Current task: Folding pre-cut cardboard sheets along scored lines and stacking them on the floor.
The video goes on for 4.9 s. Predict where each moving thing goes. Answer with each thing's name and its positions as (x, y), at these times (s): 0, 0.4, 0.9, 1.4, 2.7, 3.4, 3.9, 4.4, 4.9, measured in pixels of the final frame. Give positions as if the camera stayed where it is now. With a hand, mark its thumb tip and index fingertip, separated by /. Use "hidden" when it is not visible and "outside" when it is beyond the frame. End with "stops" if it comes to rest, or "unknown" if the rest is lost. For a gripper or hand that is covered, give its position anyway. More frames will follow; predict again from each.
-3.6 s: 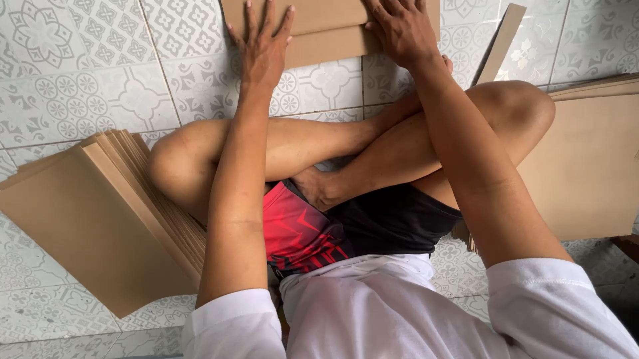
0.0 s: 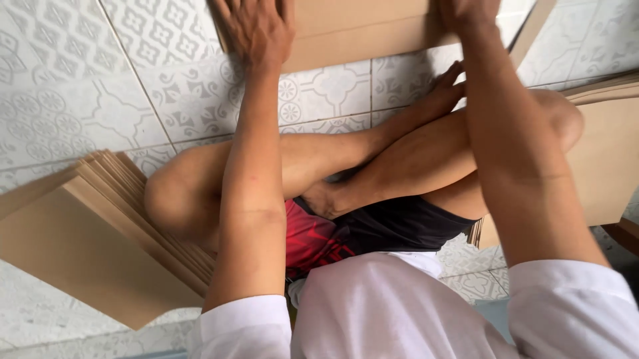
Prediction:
brown cardboard sheet: (359, 12) (351, 0) outside outside (99, 340) (126, 290) (132, 259) (69, 236) (55, 358)
right hand: (392, 16)/outside (417, 17)/outside (389, 47)/(388, 45) outside (214, 232)/(212, 213) (182, 249)/(174, 207) (191, 232)/(174, 203) (150, 246)/(142, 199) (302, 73)/(298, 44)

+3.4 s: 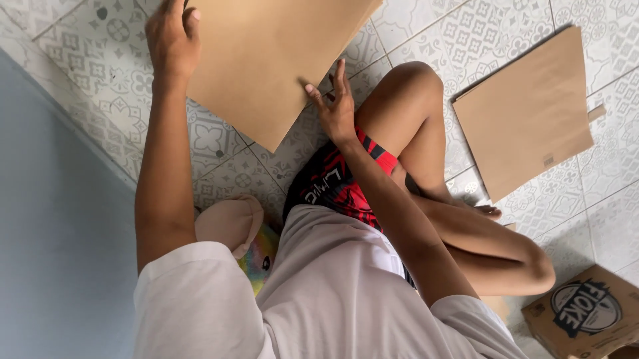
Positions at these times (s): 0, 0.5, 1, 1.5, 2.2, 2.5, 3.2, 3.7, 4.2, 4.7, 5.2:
brown cardboard sheet: (275, 52) (279, 38) outside (368, 8) stops
brown cardboard sheet: (524, 112) (524, 112) (524, 112) (524, 112) (511, 66) (508, 77) (528, 81) (522, 71) (511, 73) (520, 78) (519, 87)
left hand: (194, 15)/outside (206, 18)/outside outside outside (471, 57)/(477, 36) (479, 60)/(482, 38) (505, 68)/(520, 58) (496, 66)/(514, 51) (478, 72)/(500, 42) (506, 64)/(538, 24) (521, 60)/outside
right hand: (306, 90)/(343, 60) (307, 88)/(332, 57) (335, 58)/(357, 27) (550, 119)/(559, 107) (527, 155)/(529, 159) (533, 159)/(536, 162) (567, 165)/(559, 164) (553, 158)/(570, 151) (523, 167)/(548, 148) (561, 172)/(593, 155) (565, 173)/(613, 158)

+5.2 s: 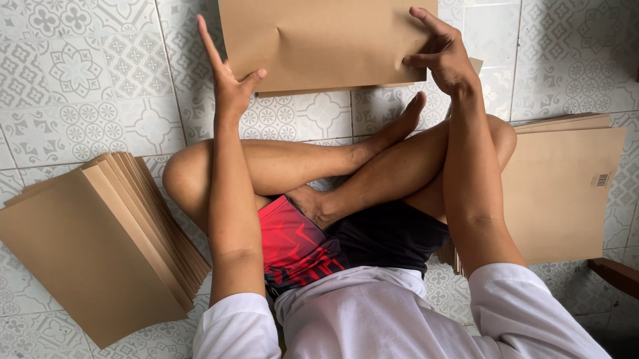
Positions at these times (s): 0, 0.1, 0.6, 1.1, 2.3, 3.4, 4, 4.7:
brown cardboard sheet: (327, 38) (328, 39) (329, 47) (328, 51) (333, 62) (317, 65) (303, 65) (318, 60)
left hand: (260, 75)/(210, 23) (264, 77)/(237, 29) (269, 81)/(255, 42) (269, 72)/(256, 45) (266, 69)/(260, 57) (274, 65)/(264, 69) (273, 69)/(264, 72) (267, 61)/(257, 65)
right hand: (406, 60)/(410, 11) (401, 67)/(405, 13) (402, 54)/(407, 25) (395, 58)/(401, 25) (405, 54)/(412, 44) (350, 75)/(357, 42) (306, 71)/(312, 63) (348, 63)/(348, 52)

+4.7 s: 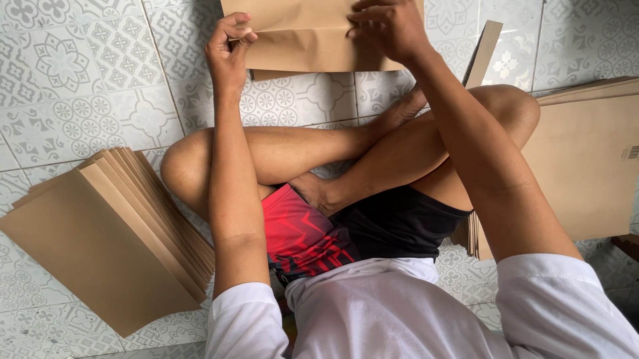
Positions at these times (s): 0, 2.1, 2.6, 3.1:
brown cardboard sheet: (315, 28) (331, 30) (323, 24) (324, 25)
left hand: (257, 32)/(246, 38) (326, 45)/(303, 23) (303, 46)/(321, 28) (304, 48)/(316, 36)
right hand: (350, 29)/(350, 15) (370, 33)/outside (361, 27)/(353, 13) (368, 30)/(365, 30)

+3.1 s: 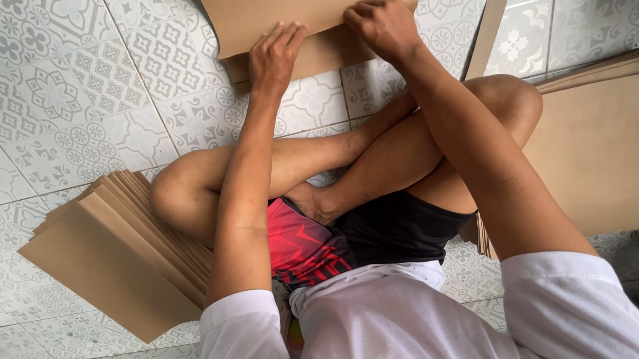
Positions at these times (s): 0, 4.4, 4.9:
brown cardboard sheet: (310, 15) (331, 30) (318, 20)
left hand: (292, 41)/(303, 27) (276, 37)/(254, 15) (280, 36)/(256, 10)

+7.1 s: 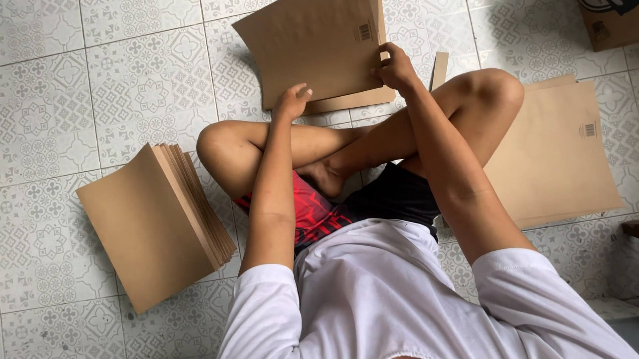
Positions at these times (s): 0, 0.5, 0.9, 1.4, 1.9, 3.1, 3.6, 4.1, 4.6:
brown cardboard sheet: (315, 48) (313, 60) (311, 66) (317, 72) (313, 65) (318, 65) (314, 54) (315, 75) (320, 81)
left hand: (307, 92)/(303, 85) (260, 105)/(247, 100) (267, 112)/(266, 113) (268, 105)/(262, 111) (267, 102)/(262, 101) (248, 60)/(253, 51) (277, 106)/(268, 76) (285, 118)/(272, 85) (295, 119)/(297, 88)
right hand: (376, 73)/(375, 54) (377, 81)/(377, 60) (379, 87)/(379, 69) (380, 78)/(381, 69) (381, 76)/(378, 69) (366, 40)/(366, 30) (357, 38)/(360, 22) (357, 100)/(341, 70) (352, 101)/(338, 77)

